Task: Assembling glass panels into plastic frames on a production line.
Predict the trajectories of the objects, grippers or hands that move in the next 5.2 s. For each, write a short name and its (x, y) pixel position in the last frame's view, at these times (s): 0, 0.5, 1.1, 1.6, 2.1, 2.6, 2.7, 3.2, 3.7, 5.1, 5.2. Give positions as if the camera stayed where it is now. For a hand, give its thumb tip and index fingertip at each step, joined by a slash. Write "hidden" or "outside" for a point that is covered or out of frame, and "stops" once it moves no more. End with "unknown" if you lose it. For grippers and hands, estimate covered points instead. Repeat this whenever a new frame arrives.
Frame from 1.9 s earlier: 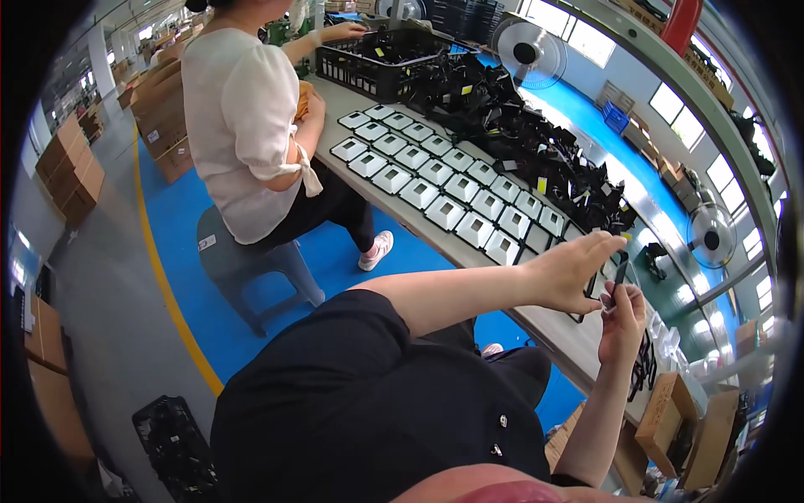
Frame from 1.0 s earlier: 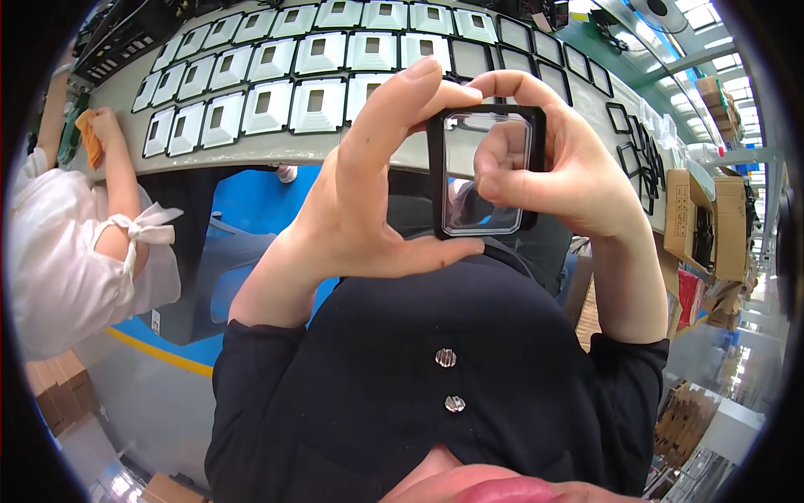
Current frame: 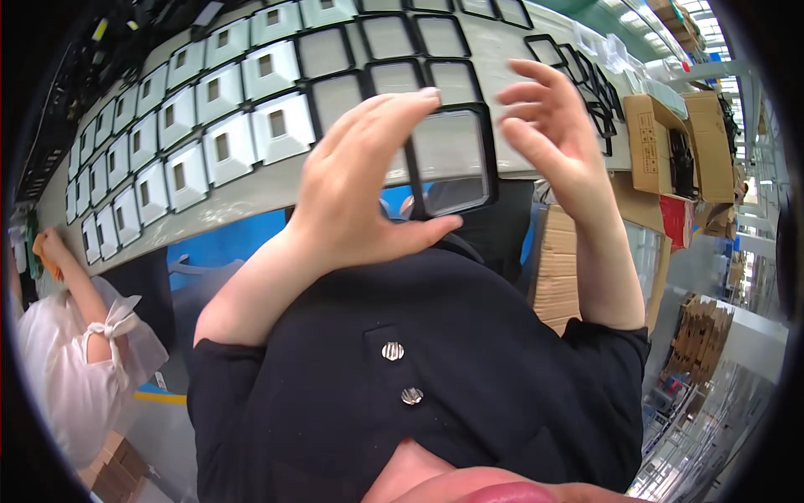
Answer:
black plastic frame: (451, 161) (521, 140) (517, 142) (522, 139) (525, 116) (488, 46) stops
clear glass panel: (451, 161) (521, 140) (517, 142) (522, 139) (525, 116) (488, 46) stops
black plastic frame: hidden (570, 100) (570, 100) (570, 100) (570, 100) (570, 100) (570, 100) (570, 100) (567, 106) (550, 123) (545, 125)
left hand: (443, 207)/(436, 100) (511, 165)/(516, 123) (498, 176)/(511, 130) (498, 176)/(501, 128) (505, 174)/(512, 127) (500, 160)/(516, 133) (504, 163)/(520, 138) (508, 163)/(519, 144) (496, 150)/(510, 129) (546, 154)/(545, 92) (545, 153)/(539, 92)
right hand: (504, 131)/(507, 72) (549, 161)/(553, 135) (523, 180)/(524, 140) (523, 178)/(519, 148) (521, 157)/(528, 120) (565, 18)/(568, 19) (575, 34)/(586, 39) (588, 43)/(600, 37) (551, 133)/(553, 103) (585, 135)/(582, 114) (578, 123)/(578, 103)

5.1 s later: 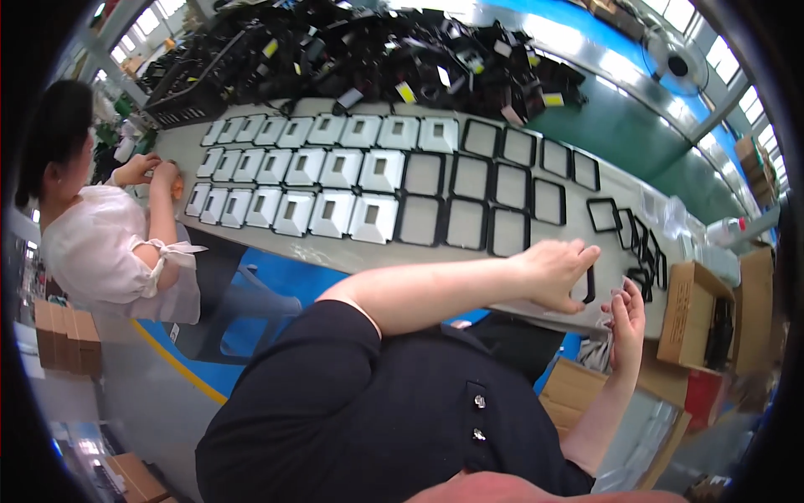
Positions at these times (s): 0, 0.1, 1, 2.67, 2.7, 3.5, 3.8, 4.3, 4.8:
black plastic frame: (583, 279) (576, 279) (551, 276) (561, 288) (559, 287) (546, 251) stops
clear glass panel: (616, 296) (612, 295) (554, 277) (560, 288) (559, 287) (546, 251) stops
black plastic frame: (603, 215) (603, 215) (603, 215) (603, 215) (603, 215) (603, 215) (604, 217) (599, 263) (596, 274)
left hand: (574, 307)/(591, 251) (572, 306)/(582, 250) (527, 317)/(547, 223) (534, 307)/(573, 243) (533, 307)/(573, 243) (529, 283)/(551, 245) (520, 265)/(539, 245) (544, 295)/(561, 271) (587, 290)/(600, 253)
right hand: (616, 295)/(623, 276) (610, 283)/(619, 264) (565, 274)/(572, 237) (555, 310)/(579, 277) (550, 315)/(572, 282) (554, 263)/(563, 238) (592, 240)/(594, 232) (646, 203)/(653, 203) (664, 207)/(668, 206)

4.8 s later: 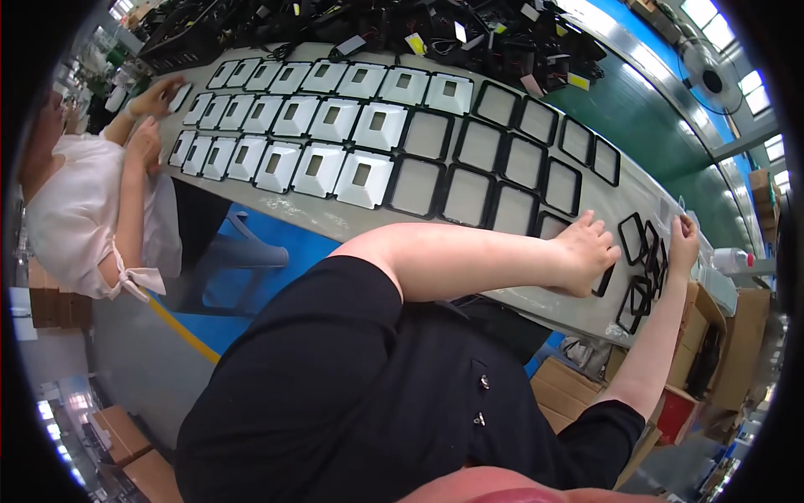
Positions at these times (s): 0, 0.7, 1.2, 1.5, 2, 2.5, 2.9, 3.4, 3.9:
black plastic frame: (595, 270) (576, 251) (578, 275) (572, 291) (488, 277) (474, 274) (474, 272) (476, 266) (621, 213)
clear glass panel: (673, 211) (583, 247) (582, 278) (576, 294) (488, 277) (474, 274) (474, 272) (476, 266) (621, 213)
left hand: (583, 285)/(602, 248) (548, 279)/(591, 188) (536, 303)/(594, 209) (528, 317)/(589, 227) (471, 296)/(507, 226) (446, 298)/(480, 249) (444, 295)/(464, 231) (440, 295)/(469, 235) (401, 241)/(401, 201)
right hand: (672, 214)/(676, 213) (579, 243)/(607, 232) (574, 262)/(599, 220) (569, 277)/(594, 225) (498, 304)/(523, 264) (476, 313)/(479, 277) (454, 312)/(464, 270) (466, 301)/(461, 263) (609, 240)/(614, 208)

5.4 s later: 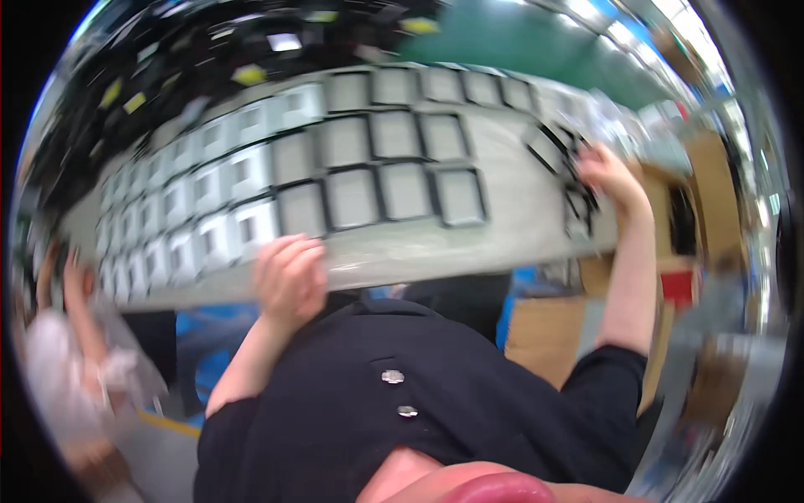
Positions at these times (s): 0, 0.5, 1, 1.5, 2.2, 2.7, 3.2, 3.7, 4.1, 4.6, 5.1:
black plastic frame: (578, 157) (588, 146) (607, 155) (390, 224) (359, 250) (379, 269) (374, 300) (380, 324) (372, 312) (348, 279) (351, 280)
clear glass panel: hidden hidden (613, 124) (423, 297) (393, 240) (379, 267) (374, 300) (380, 324) (372, 312) (348, 279) (351, 280)
left hand: (310, 262)/(316, 248) (335, 249)/(335, 238) (325, 256)/(325, 235) (390, 298)/(353, 203) (382, 288)/(316, 206) (394, 325)/(316, 231) (388, 351)/(303, 276) (396, 370)/(308, 311) (384, 359)/(310, 274) (346, 308)/(316, 248) (345, 314)/(316, 245)
right hand: (579, 167)/(578, 149) (584, 147)/(580, 136) (611, 154)/(602, 138) (413, 312)/(403, 259) (385, 275)/(392, 210) (385, 257)/(392, 188) (377, 292)/(377, 223) (382, 319)/(378, 238) (380, 301)/(392, 223) (381, 307)/(362, 271) (380, 303)/(355, 272)

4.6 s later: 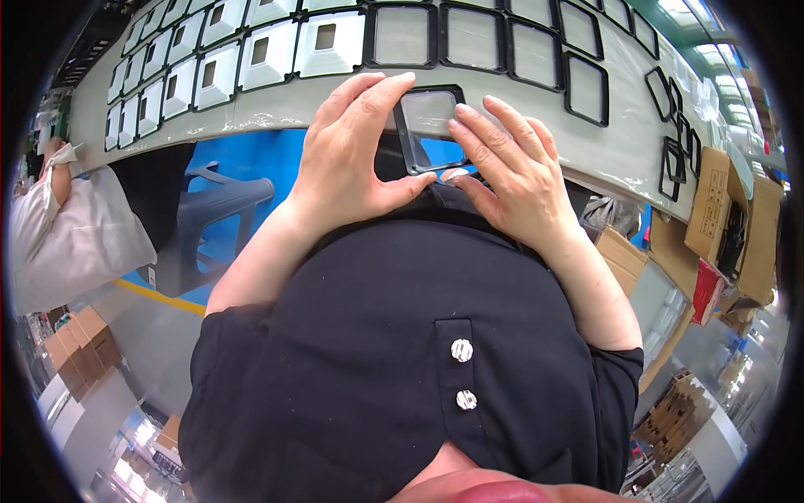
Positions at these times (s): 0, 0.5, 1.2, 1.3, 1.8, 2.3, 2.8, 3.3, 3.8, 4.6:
black plastic frame: (433, 128) (435, 131) (433, 127) (433, 126) (439, 132) (440, 133) (430, 125) (428, 111) (469, 118) (502, 134)
clear glass panel: (433, 128) (435, 131) (433, 127) (433, 126) (439, 132) (440, 133) (432, 125) (428, 111) (469, 118) (502, 134)
left hand: (417, 166)/(410, 74) (413, 175)/(408, 72) (412, 171)/(404, 57) (412, 172)/(403, 58) (413, 186)/(407, 73) (416, 195)/(412, 78) (415, 180)/(394, 56) (411, 160)/(395, 51) (420, 174)/(407, 71) (462, 172)/(484, 73)
right hand: (461, 177)/(455, 123) (461, 171)/(441, 124) (452, 178)/(439, 123) (454, 172)/(446, 116) (465, 123)/(480, 72) (455, 118)/(469, 65) (466, 119)/(487, 53) (467, 153)/(447, 126) (503, 162)/(486, 127) (516, 176)/(510, 145)

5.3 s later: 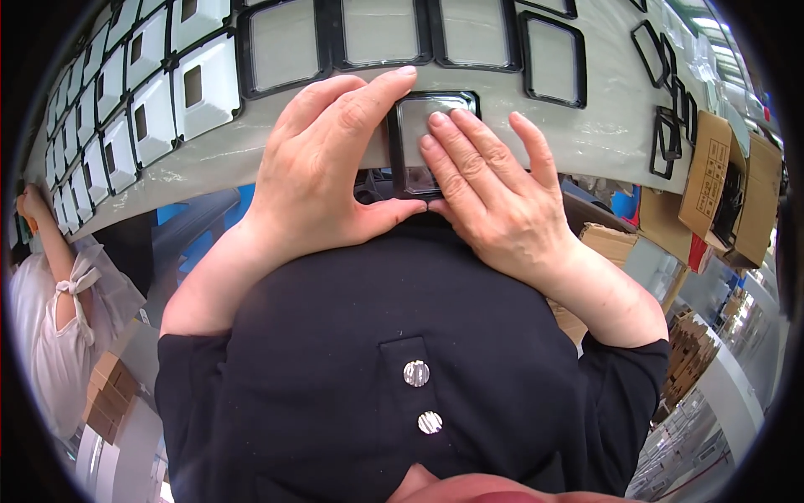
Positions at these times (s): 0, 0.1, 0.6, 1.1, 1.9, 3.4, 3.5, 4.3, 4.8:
black plastic frame: (435, 143) (438, 148) (439, 145) (440, 144) (448, 161) (637, 29) (634, 27) (634, 19) (634, 19)
clear glass panel: (435, 143) (438, 148) (439, 145) (440, 144) (448, 161) (637, 29) (634, 27) (634, 19) (634, 19)
black plastic frame: (649, 53) (649, 53) (649, 53) (649, 53) (649, 53) (649, 53) (649, 53) (658, 63) (708, 48)
clear glass panel: hidden hidden hidden hidden hidden hidden hidden (675, 34) (733, 68)
left hand: (400, 192)/(408, 72) (401, 187)/(412, 68) (403, 193)/(399, 66) (397, 189)/(410, 71) (390, 178)/(410, 114) (576, 24)/outside (570, 25)/outside (640, 83)/(636, 41) unknown
right hand: (434, 196)/(433, 141) (435, 200)/(433, 141) (436, 202)/(420, 146) (458, 176)/(425, 146) (441, 192)/(439, 124) (708, 178)/(708, 164) (705, 130)/(704, 117) (652, 24)/(663, 32) (726, 78)/(723, 68)

